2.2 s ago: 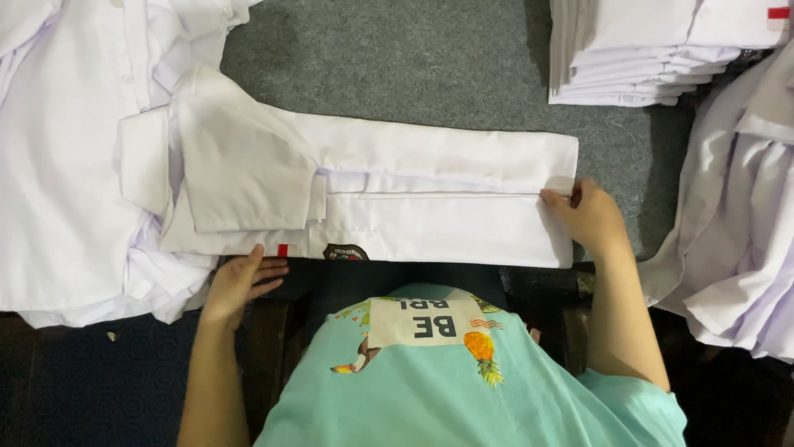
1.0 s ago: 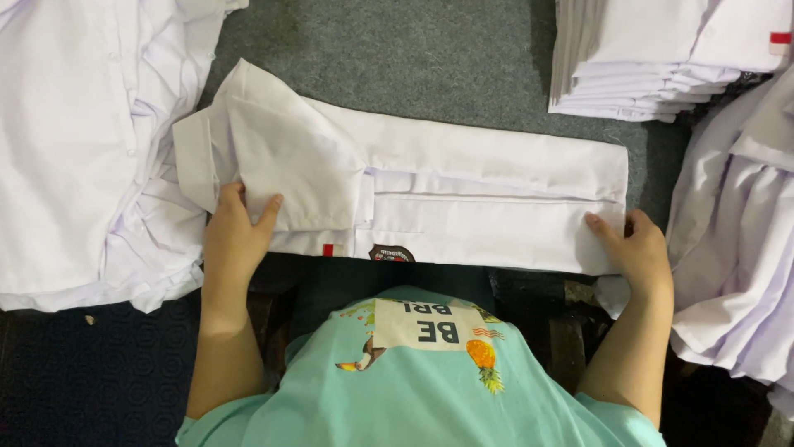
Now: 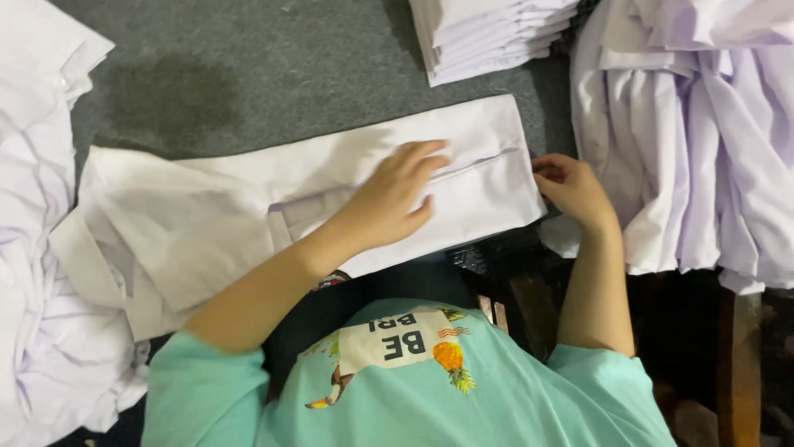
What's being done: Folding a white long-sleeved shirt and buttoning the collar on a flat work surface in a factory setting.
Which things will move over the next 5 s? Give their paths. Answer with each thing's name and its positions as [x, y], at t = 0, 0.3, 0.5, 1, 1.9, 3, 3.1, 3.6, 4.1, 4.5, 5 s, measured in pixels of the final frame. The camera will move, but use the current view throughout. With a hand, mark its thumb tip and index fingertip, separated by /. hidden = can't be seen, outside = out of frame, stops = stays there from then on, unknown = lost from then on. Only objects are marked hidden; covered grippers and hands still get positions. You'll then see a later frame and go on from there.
left hand: [427, 201]/[449, 166] [500, 149]/[540, 133] [498, 144]/[511, 143] [488, 156]/[492, 166] [510, 151]/[526, 147] [505, 157]/[519, 147] [501, 156]/[520, 145] [509, 153]/[533, 118] [500, 193]/[514, 152] [411, 191]/[406, 147] [154, 278]/[114, 297]
right hand: [532, 179]/[531, 166] [523, 183]/[520, 164] [523, 180]/[523, 171] [526, 175]/[528, 172] [520, 169]/[528, 170] [524, 182]/[524, 175] [523, 181]/[524, 175] [527, 166]/[534, 159] [461, 191]/[476, 152] [487, 176]/[518, 134] [499, 137]/[522, 154]

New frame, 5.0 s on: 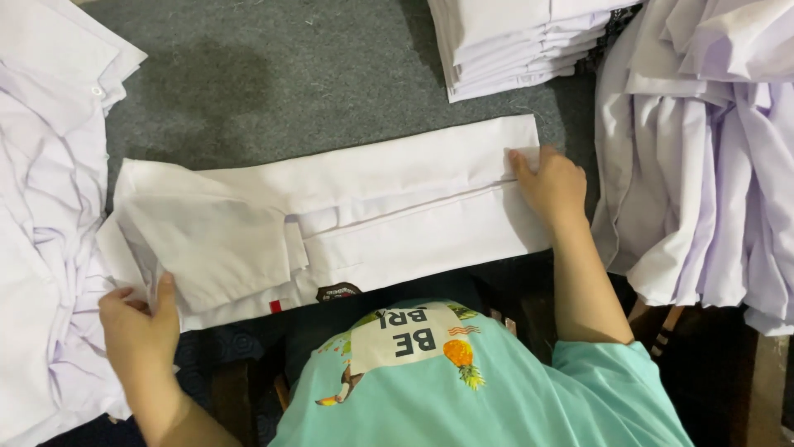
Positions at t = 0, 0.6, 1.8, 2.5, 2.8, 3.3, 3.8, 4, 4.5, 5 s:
white shirt with badge and red tag: [328, 221] [344, 209] [339, 213] [346, 207] [345, 202] [344, 202] stops
left hand: [167, 277]/[131, 293] [166, 247]/[155, 250] [205, 276]/[166, 245] [163, 161]/[151, 149] [159, 170]/[150, 149] [173, 178]/[143, 142] [173, 181]/[125, 135] [173, 169]/[123, 156] [164, 176]/[139, 133] [164, 185]/[82, 128]
right hand: [513, 152]/[537, 170] [548, 148]/[566, 148] [550, 149]/[561, 159] [540, 112]/[556, 132] [539, 108]/[556, 120] [542, 125]/[559, 127] [550, 122]/[558, 131] [537, 141]/[559, 139] [552, 141]/[563, 147] [553, 124]/[560, 133]

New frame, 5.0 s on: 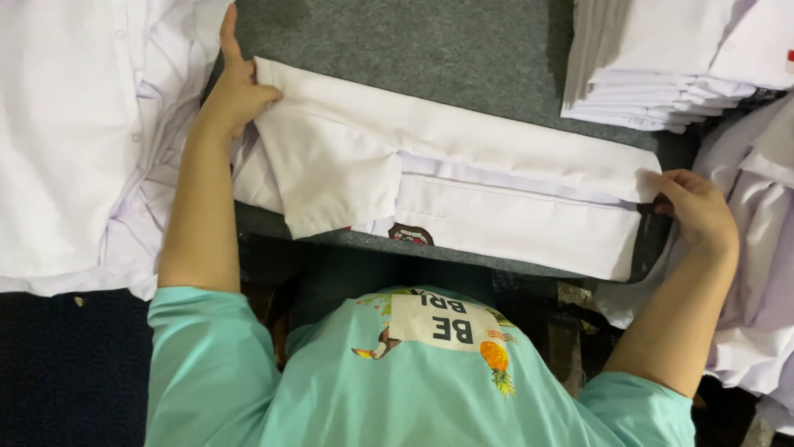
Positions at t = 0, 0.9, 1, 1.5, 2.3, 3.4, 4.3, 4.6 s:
left hand: [277, 94]/[229, 7] [280, 75]/[226, 9] [278, 74]/outside [283, 80]/outside [234, 197]/[229, 194] [232, 190]/[235, 200] [244, 151]/[220, 137] [288, 131]/[259, 103]
right hand: [652, 175]/[653, 186] [636, 163]/[655, 148] [637, 163]/[656, 147] [632, 166]/[650, 152] [632, 244]/[634, 246] [620, 289]/[627, 293] [616, 275]/[630, 275] [646, 244]/[652, 235]

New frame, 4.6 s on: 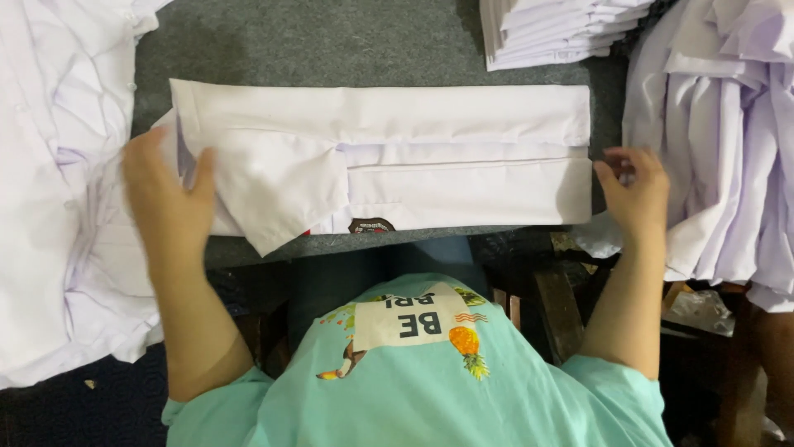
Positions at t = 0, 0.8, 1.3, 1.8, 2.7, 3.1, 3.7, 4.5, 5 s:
white shirt with badge and red tag: [377, 159] [373, 157] [377, 158] [372, 160] [372, 160] [355, 158] [360, 167] [365, 161] [362, 158]
left hand: [215, 153]/[175, 133] [364, 151]/[358, 141] [388, 142]/[388, 119] [280, 106]/[257, 65] [239, 124]/[233, 108] [217, 184]/[241, 157] [241, 231]/[258, 174] [227, 141]/[216, 141] [271, 153]/[251, 121]
right hand: [602, 166]/[605, 157] [587, 153]/[579, 144] [543, 121]/[560, 98] [482, 127]/[507, 83] [531, 116]/[556, 96] [372, 182]/[354, 136] [324, 182]/[301, 176] [318, 143]/[317, 105] [267, 179]/[269, 138]

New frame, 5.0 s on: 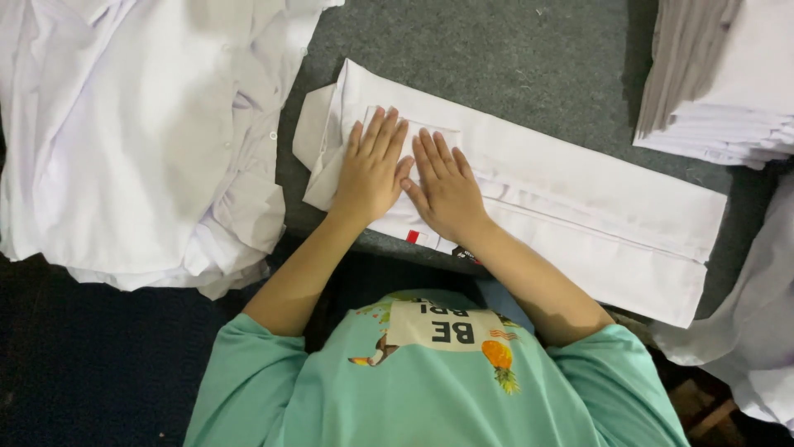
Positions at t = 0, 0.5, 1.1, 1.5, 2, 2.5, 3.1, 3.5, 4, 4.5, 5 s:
left hand: [411, 158]/[407, 123] [411, 158]/[382, 115] [395, 126]/[370, 77] [389, 126]/[369, 76] [408, 182]/[392, 148] [410, 186]/[391, 143] [382, 203]/[365, 166] [355, 224]/[332, 188] [375, 189]/[369, 161] [383, 195]/[365, 163] [413, 160]/[400, 124]
right hand: [403, 183]/[415, 143] [416, 179]/[444, 142] [364, 108]/[348, 77] [353, 85]/[339, 66] [362, 126]/[342, 94] [362, 109]/[342, 83] [370, 189]/[362, 141] [368, 190]/[363, 141] [372, 188]/[364, 141] [406, 144]/[391, 114] [408, 186]/[418, 132]

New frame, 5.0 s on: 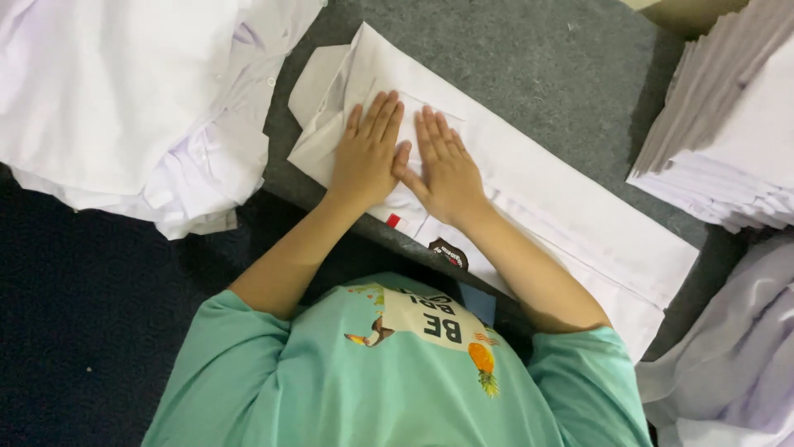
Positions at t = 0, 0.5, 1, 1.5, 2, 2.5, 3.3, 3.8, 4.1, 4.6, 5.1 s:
left hand: [406, 146]/[401, 106] [434, 136]/[423, 97] [433, 120]/[427, 83] [441, 129]/[437, 105] [474, 218]/[484, 180] [341, 137]/[342, 126] [286, 147]/[281, 149] [301, 151]/[292, 134] [498, 289]/[522, 265] [503, 309]/[542, 267] [520, 243]/[539, 201]
right hand: [395, 171]/[418, 118] [455, 165]/[489, 124] [546, 200]/[560, 174] [632, 244]/[678, 246] [521, 260]/[552, 232] [648, 353]/[650, 352] [633, 360]/[632, 365] [652, 366]/[651, 363] [531, 288]/[566, 256] [641, 333]/[672, 332] [515, 239]/[552, 211]

